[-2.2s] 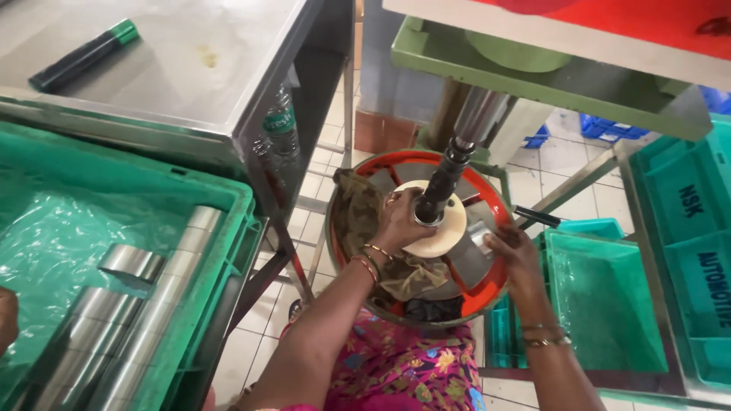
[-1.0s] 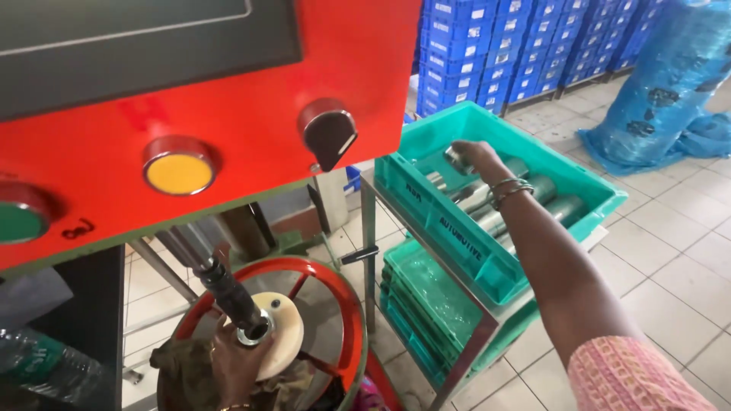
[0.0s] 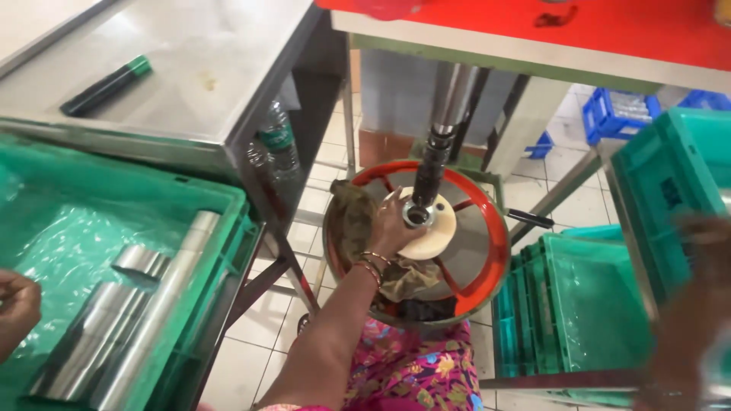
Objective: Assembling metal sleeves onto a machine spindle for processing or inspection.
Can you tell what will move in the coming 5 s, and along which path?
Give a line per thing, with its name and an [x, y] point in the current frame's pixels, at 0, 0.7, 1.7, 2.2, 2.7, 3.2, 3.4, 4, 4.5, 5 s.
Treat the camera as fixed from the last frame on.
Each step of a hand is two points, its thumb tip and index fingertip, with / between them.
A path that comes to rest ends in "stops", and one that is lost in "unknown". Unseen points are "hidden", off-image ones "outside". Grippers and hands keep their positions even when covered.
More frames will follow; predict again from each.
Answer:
short shiny steel sleeve: [418, 215] [433, 218] stops
left hand: [427, 232]/[399, 187] [350, 327]/[349, 310] [380, 261]/[367, 239] [386, 264]/[371, 242] [392, 268]/[372, 243] stops

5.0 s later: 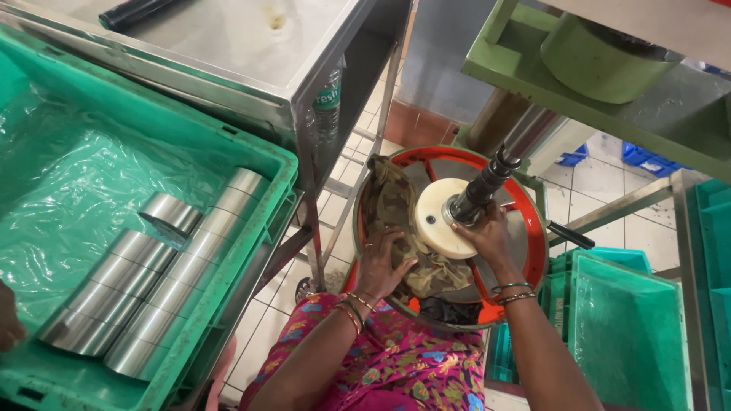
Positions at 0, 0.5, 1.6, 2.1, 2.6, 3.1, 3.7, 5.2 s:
short shiny steel sleeve: [459, 210] [461, 212] [465, 206] [462, 199] [458, 196] [458, 193] [456, 199] [455, 208]
short shiny steel sleeve: [170, 216] [170, 216] [170, 216] [170, 216] [158, 201] [143, 183] [401, 258] [415, 255]
left hand: [415, 261]/[400, 233] [416, 260]/[400, 234] [422, 252]/[406, 224] [333, 323]/[317, 260] [188, 214]/[191, 195] [154, 162]/[159, 167] [402, 253]/[403, 248] [428, 274]/[407, 232]
right hand: [452, 227]/[474, 198] [453, 225]/[475, 197] [456, 218]/[476, 197] [455, 211]/[477, 188] [455, 209]/[481, 184] [452, 206]/[478, 182] [448, 211]/[472, 191] [446, 219]/[471, 197]

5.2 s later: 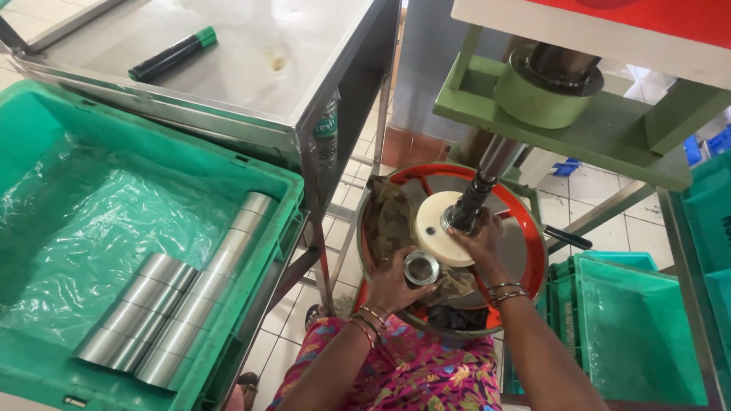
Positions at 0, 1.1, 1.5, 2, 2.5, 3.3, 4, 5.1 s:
short shiny steel sleeve: [420, 269] [417, 268] [418, 269] [417, 268] [420, 269] [420, 269] [420, 269] [407, 258]
left hand: [435, 287]/[411, 247] [432, 287]/[406, 248] [433, 288]/[408, 248] [432, 287]/[407, 247] [434, 290]/[411, 250] [434, 289]/[411, 247] [435, 289]/[409, 245] [419, 275]/[394, 235]
right hand: [447, 233]/[470, 209] [445, 233]/[470, 208] [447, 232]/[472, 207] [440, 227]/[461, 211] [441, 220]/[462, 209] [454, 219]/[485, 193] [550, 231]/[576, 213] [463, 296]/[473, 284]

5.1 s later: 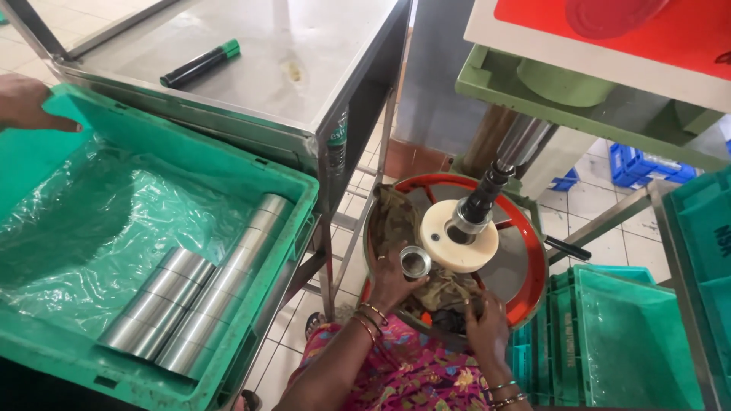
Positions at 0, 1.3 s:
right hand: [469, 301]/[478, 290] [473, 219]/[503, 192]

